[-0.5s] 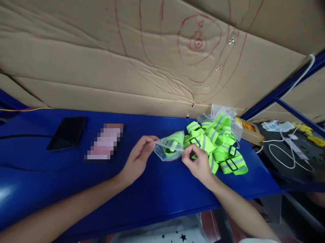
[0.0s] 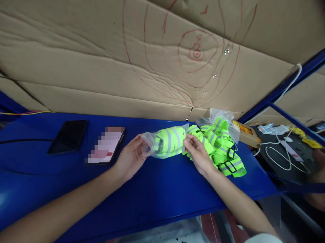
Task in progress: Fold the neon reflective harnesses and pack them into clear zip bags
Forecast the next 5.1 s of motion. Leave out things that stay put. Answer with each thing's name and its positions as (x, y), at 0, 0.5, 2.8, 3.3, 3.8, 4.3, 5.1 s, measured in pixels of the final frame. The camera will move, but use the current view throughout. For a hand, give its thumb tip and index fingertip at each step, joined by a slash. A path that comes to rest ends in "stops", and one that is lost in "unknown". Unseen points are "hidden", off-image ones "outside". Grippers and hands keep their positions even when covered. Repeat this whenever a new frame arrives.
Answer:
neon reflective harness: (169, 142) (213, 113) (175, 126) (161, 158) (153, 160) (163, 178) (148, 194)
clear zip bag: (165, 142) (217, 102) (214, 117) stops
left hand: (146, 137)/(146, 138) (159, 151)/(160, 150) (176, 134)/(177, 124) (158, 150)/(161, 149) (148, 154)/(152, 160) (150, 172)/(172, 163) (166, 175)/(168, 180)
right hand: (184, 141)/(182, 138) (230, 93)/(231, 93) unknown

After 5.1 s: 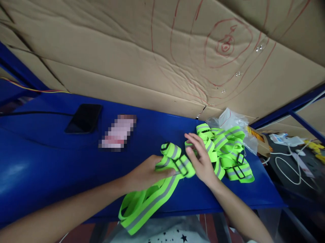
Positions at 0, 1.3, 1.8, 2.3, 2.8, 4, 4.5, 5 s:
neon reflective harness: (157, 186) (161, 184) (149, 193) (149, 190) (147, 189) (153, 200) (167, 180) (181, 161)
left hand: (177, 170)/(176, 175) (154, 206)/(160, 204) (164, 163)/(174, 148) (172, 161)/(180, 148) (174, 152)/(178, 145) unknown
right hand: (189, 150)/(185, 137) (181, 149)/(177, 145) (176, 158)/(174, 150) (186, 149)/(181, 145) (179, 158)/(183, 135) outside/(285, 133) unknown

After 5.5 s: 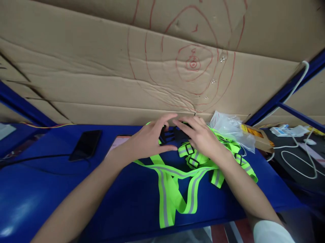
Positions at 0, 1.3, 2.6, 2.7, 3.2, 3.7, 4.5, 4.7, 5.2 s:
neon reflective harness: (172, 175) (171, 178) (172, 178) (173, 178) (170, 168) (169, 163) (173, 151) (175, 138) (168, 153)
left hand: (175, 147)/(175, 116) (159, 146)/(164, 94) (182, 138)/(181, 121) (185, 141)/(184, 123) (175, 136)/(184, 130) (172, 136)/(177, 125) (182, 144)/(184, 134) (184, 150)/(191, 137) (170, 140)/(181, 131)
right hand: (192, 132)/(174, 122) (180, 131)/(174, 117) (177, 136)/(178, 106) (179, 136)/(177, 119) (182, 130)/(169, 121) (182, 131)/(177, 105) (183, 127)/(183, 107) (192, 123)/(193, 100) (188, 137)/(175, 137)

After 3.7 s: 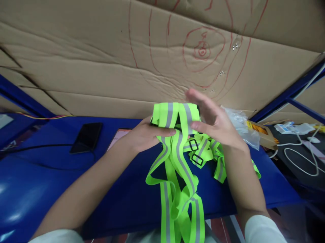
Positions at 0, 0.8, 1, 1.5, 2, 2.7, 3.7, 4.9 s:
neon reflective harness: (176, 159) (181, 146) (183, 132) (175, 149) (176, 148) (175, 137) (172, 139) (182, 134)
left hand: (179, 131)/(184, 119) (189, 139)/(191, 128) (192, 145)/(198, 131) (178, 135)/(188, 125) (178, 135)/(188, 124) (183, 124)/(189, 121) (174, 118)/(186, 121) (191, 145)/(192, 138)
right hand: (190, 126)/(186, 96) (193, 121)/(194, 97) (203, 117)/(208, 89) (196, 132)/(183, 131) (182, 125)/(182, 111) (188, 120)/(183, 107) (188, 123)/(169, 117) (181, 125)/(177, 114)

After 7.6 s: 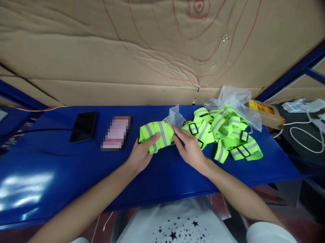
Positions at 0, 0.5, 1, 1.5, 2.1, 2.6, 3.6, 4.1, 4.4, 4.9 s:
neon reflective harness: (156, 135) (151, 133) (152, 131) (155, 131) (162, 139) (162, 139) (164, 138) (163, 139) (165, 146) (169, 139)
clear zip bag: (175, 117) (174, 120) (176, 118) (166, 118) (172, 115) (176, 121) (173, 122) (165, 121) (171, 127) (168, 141)
left hand: (162, 133)/(160, 125) (155, 125)/(157, 120) (150, 124)/(152, 117) (160, 130)/(151, 121) (161, 143)/(163, 127) (164, 148)/(168, 139) (162, 147)/(171, 139) (157, 147)/(170, 136) (168, 148)/(169, 136) (169, 154)/(164, 124)
right hand: (174, 137)/(169, 126) (170, 145)/(170, 138) (164, 142)/(172, 137) (171, 136)/(176, 138) (176, 133)/(179, 132) (172, 142)/(174, 146) (177, 140)/(176, 137) (164, 155)/(163, 134) (170, 151)/(155, 138) (175, 140)/(171, 129)

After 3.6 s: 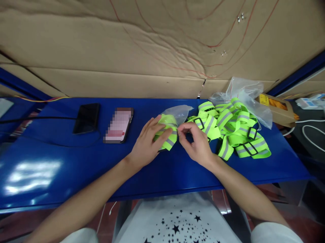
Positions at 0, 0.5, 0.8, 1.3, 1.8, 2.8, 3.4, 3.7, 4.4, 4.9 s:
neon reflective harness: (166, 132) (165, 133) (167, 140) (171, 133) (170, 143) (159, 150) (161, 167) (167, 163) (152, 170) (156, 163)
clear zip bag: (177, 115) (168, 114) (174, 120) (171, 135) (166, 137) hidden (162, 160) (167, 158) (155, 163) (159, 157)
left hand: (164, 141)/(173, 133) (159, 141)/(173, 130) (170, 143)/(172, 130) (172, 148)/(167, 117) (172, 151)/(171, 124) (175, 162)/(176, 145) (159, 125)/(172, 122) (173, 151)/(178, 141) (166, 145)/(171, 149) (162, 134)/(168, 138)
right hand: (180, 134)/(179, 131) (166, 150)/(165, 128) (173, 145)/(157, 131) (178, 135)/(174, 122) (170, 148)/(165, 140) (163, 162)/(162, 154) (178, 153)/(169, 125) (182, 142)/(181, 131) (193, 146)/(195, 142) (185, 149)/(187, 146)

